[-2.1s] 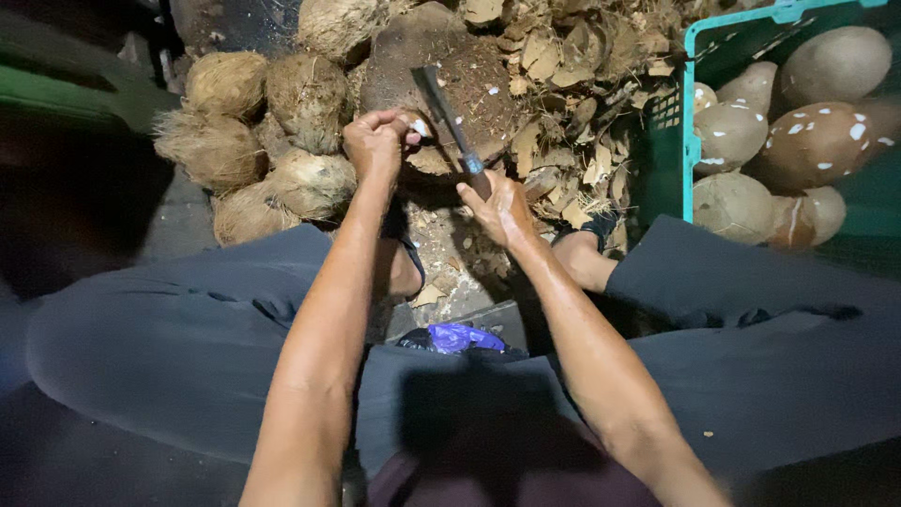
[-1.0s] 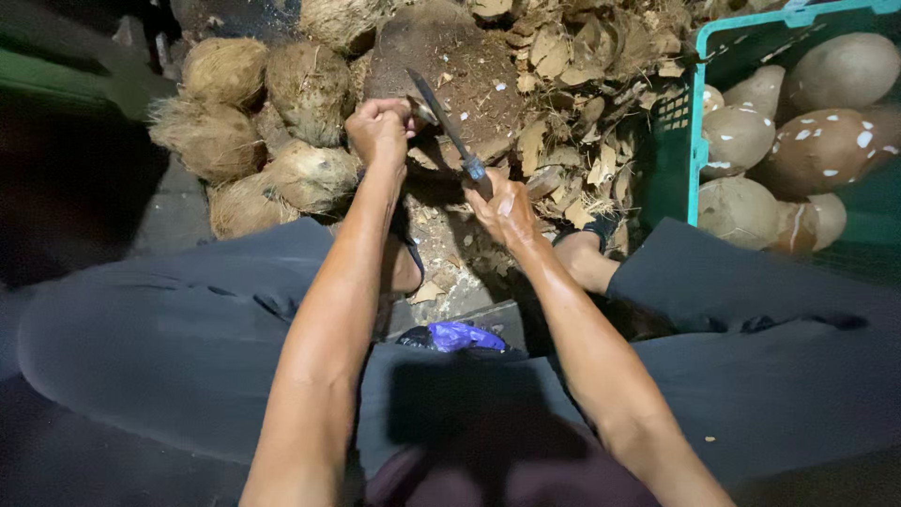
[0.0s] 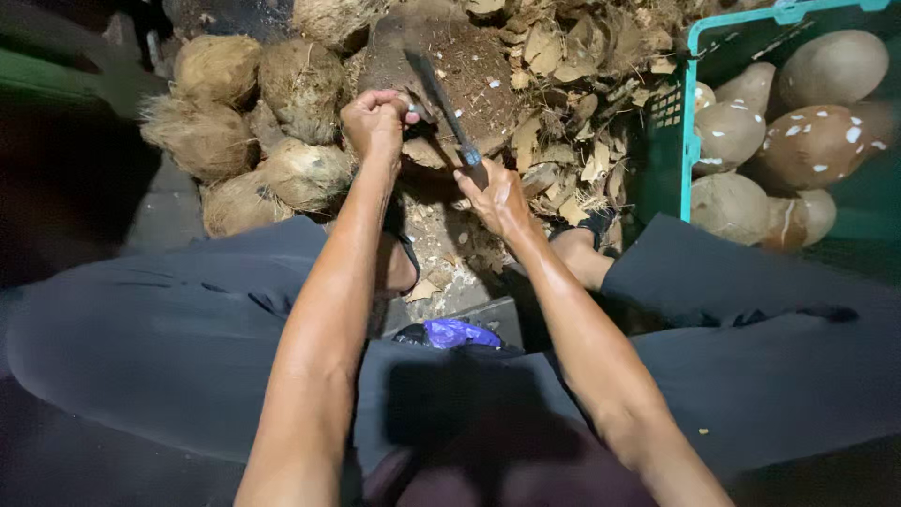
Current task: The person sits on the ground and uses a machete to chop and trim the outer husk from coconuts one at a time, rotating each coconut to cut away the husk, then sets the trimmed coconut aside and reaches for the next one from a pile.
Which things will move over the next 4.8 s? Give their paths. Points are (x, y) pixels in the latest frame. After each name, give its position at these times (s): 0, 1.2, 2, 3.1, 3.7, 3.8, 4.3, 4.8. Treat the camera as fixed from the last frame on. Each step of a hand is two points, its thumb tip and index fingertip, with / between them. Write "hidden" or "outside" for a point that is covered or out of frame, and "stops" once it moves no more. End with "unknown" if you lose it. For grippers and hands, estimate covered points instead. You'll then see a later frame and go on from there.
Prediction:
machete with wooden handle: (456, 130) (456, 125) (444, 144) (464, 120) (472, 125) (516, 108) (446, 142) (442, 144)
small piece of coconut flesh: (414, 107) (418, 113) (415, 117) (399, 135) (394, 132) (400, 123) (410, 114) (410, 116)
left hand: (406, 91)/(409, 82) (409, 100)/(408, 93) (404, 105)/(409, 99) (386, 101)/(394, 100) (391, 124)/(384, 81) (400, 121)/(387, 82) (414, 113)/(410, 96) (418, 118)/(412, 97)
right hand: (450, 169)/(462, 179) (449, 162)/(461, 166) (447, 176)/(453, 187) (446, 164)/(467, 181) (469, 161)/(484, 164) (497, 140)/(504, 155) (445, 179)/(466, 187) (441, 179)/(445, 183)

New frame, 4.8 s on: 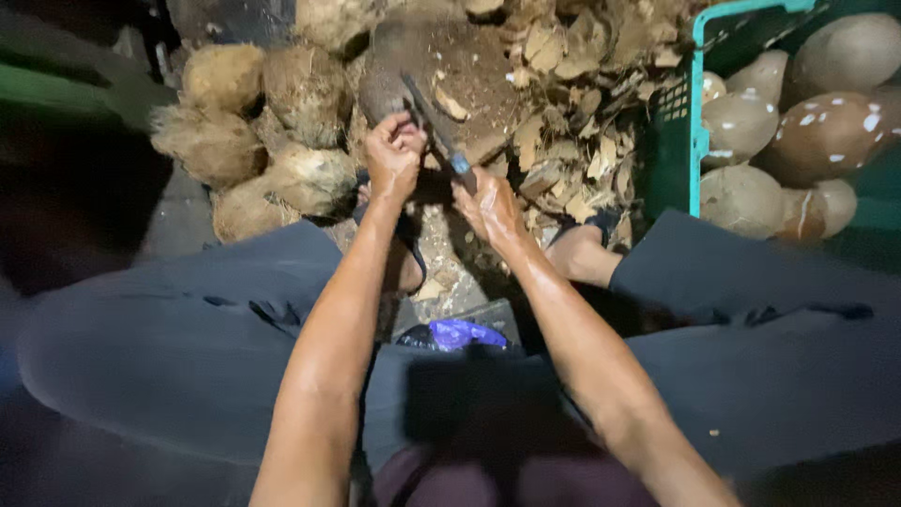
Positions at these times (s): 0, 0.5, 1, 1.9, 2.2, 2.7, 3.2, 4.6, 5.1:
machete with wooden handle: (446, 145) (451, 141) (453, 137) (455, 145) (457, 133) (456, 135) (459, 143) (447, 115) (493, 118)
small piece of coconut flesh: (414, 118) (422, 117) (421, 121) (424, 123) (423, 121) (422, 120) (422, 121) hidden (733, 76)
left hand: (422, 120)/(415, 99) (431, 122)/(425, 108) stops
right hand: (445, 179)/(450, 183) (454, 180)/(472, 188) (455, 176)/(461, 179) (457, 181)/(467, 189) (459, 176)/(465, 179) (456, 173)/(466, 176) (458, 181)/(474, 191) (434, 163)/(452, 170) (475, 158)/(492, 167)

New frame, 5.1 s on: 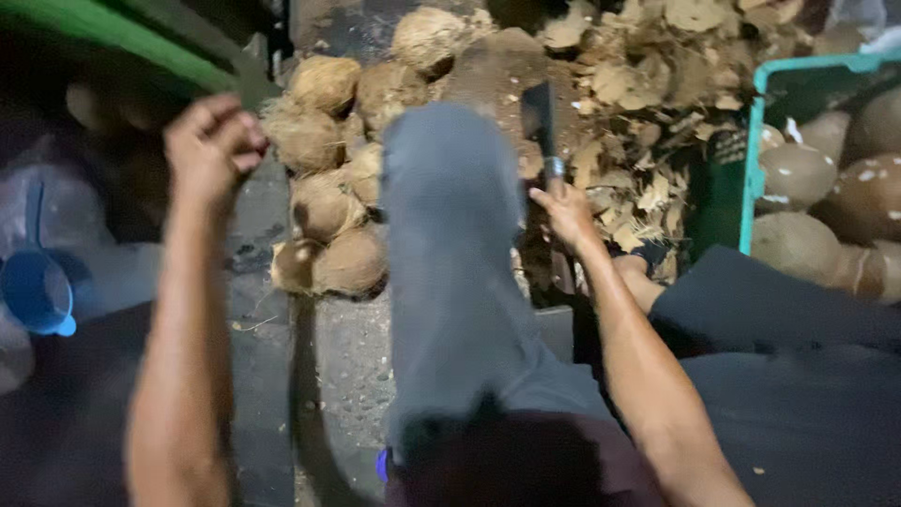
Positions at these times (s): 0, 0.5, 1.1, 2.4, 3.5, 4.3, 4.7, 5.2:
machete with wooden handle: (550, 148) hidden hidden (624, 78) (582, 124) (552, 144) (538, 156) (542, 155)
brown husked coconut: (351, 262) (351, 262) (362, 268) (444, 50) (528, 103) (521, 108) (517, 107) (508, 95)
left hand: (248, 117)/(240, 100) (296, 270)/(304, 278) (349, 243)/(366, 238) (439, 13)/(451, 29) (504, 73)/(471, 70) (500, 103)/(480, 84) (507, 114)/(479, 78) (489, 89)/(447, 80)
right hand: (528, 182)/(543, 193) (564, 204)/(565, 209) (573, 190)/(584, 195) (591, 118)/(595, 135) (562, 167)/(562, 190) (539, 183)/(547, 187) (527, 188)/(534, 207) (525, 182)/(547, 184)

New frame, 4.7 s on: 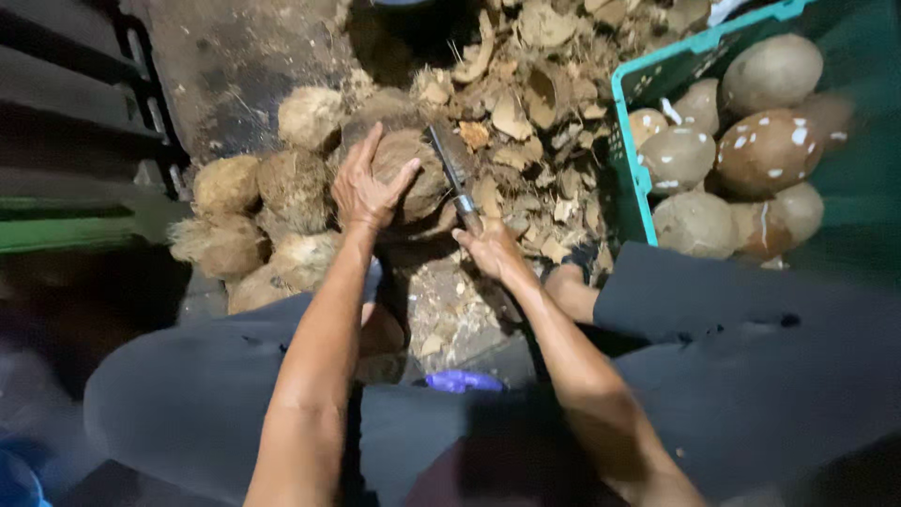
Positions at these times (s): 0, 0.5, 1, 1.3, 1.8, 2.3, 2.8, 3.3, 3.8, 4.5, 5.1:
machete with wooden handle: (456, 187) (458, 186) (483, 157) (487, 171) (487, 171) (487, 171) (485, 164) (459, 95) (435, 178) (438, 149) (407, 170)
brown husked coconut: (403, 175) (393, 163) (386, 184) (390, 183) (376, 168) (380, 168) (384, 169) (366, 176) (373, 179) (372, 184) (374, 188)
left hand: (413, 159)/(377, 130) (387, 141)/(348, 140) (359, 162)/(356, 139) (358, 162)/(347, 130) (394, 144)/(352, 128) (408, 146)/(348, 122) (381, 136)/(331, 155) (332, 130)/(342, 167) (343, 141)/(347, 161) (342, 150)/(343, 159) (340, 154)/(350, 157)
right hand: (456, 219)/(469, 234) (451, 215)/(475, 207) (491, 195)/(508, 176) (437, 199)/(419, 142) (463, 275)/(470, 273) outside (507, 200)/(525, 177) (477, 160)/(487, 137) (450, 216)/(459, 204) (449, 200)/(463, 195) (456, 194)/(442, 158)

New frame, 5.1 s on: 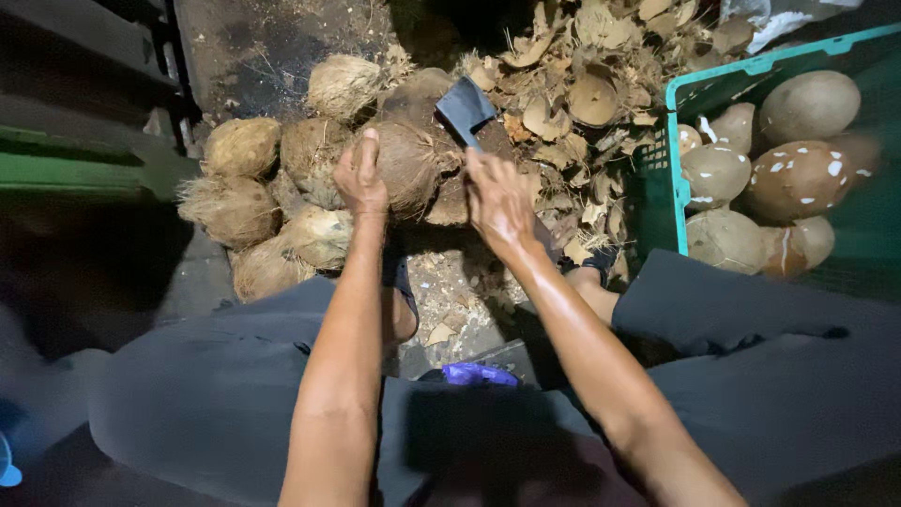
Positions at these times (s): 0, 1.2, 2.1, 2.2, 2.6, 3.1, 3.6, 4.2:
machete with wooden handle: (473, 138) (473, 138) (508, 124) (543, 109) (491, 182) (498, 164) (493, 156) (485, 177)
brown husked coconut: (396, 169) (409, 167) (412, 151) (406, 151) (404, 156) stops
left hand: (368, 129)/(373, 134) (386, 127)/(381, 142) (400, 97)/(372, 111) (391, 96)/(370, 114) (386, 101)/(370, 119) (390, 108)/(371, 127) (399, 109)/(376, 128) (398, 120)/(377, 122)

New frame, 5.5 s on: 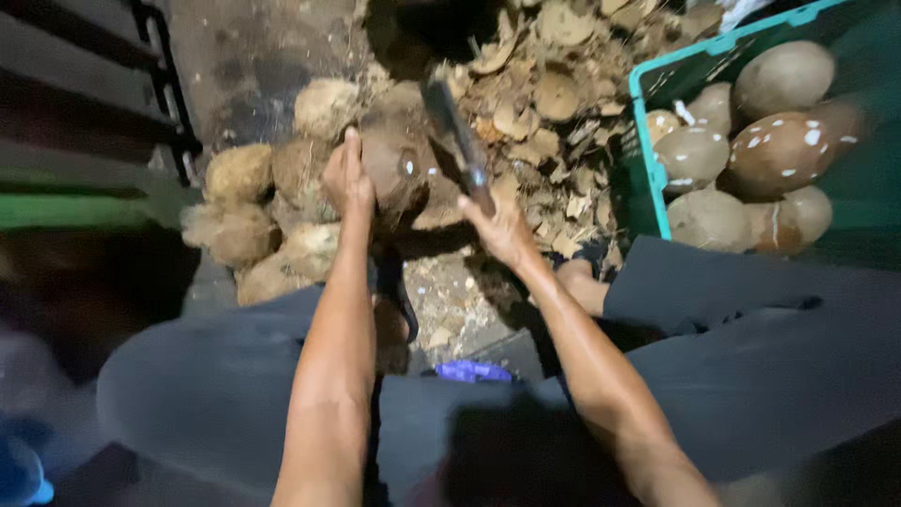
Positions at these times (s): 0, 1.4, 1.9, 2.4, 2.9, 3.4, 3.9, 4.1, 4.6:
machete with wooden handle: (469, 166) (465, 160) (463, 178) (486, 147) (533, 131) (499, 143) (459, 164) (460, 175) (452, 175)
brown husked coconut: (387, 170) (396, 166) (402, 164) (398, 162) (398, 158) (395, 159) (404, 155) stops
left hand: (352, 122)/(361, 148) (370, 125)/(372, 127) (377, 124)/(380, 123) (416, 131)/(372, 116) (382, 124)/(383, 115) (375, 112)/(376, 115) (392, 115)/(386, 120) (390, 118)/(383, 121) (398, 124)/(391, 125)
right hand: (461, 202)/(480, 220) (456, 200)/(466, 212) (459, 211)/(472, 216) (473, 198)/(485, 205) (485, 191)/(489, 205) (462, 195)/(474, 216) (460, 206)/(466, 207) stops

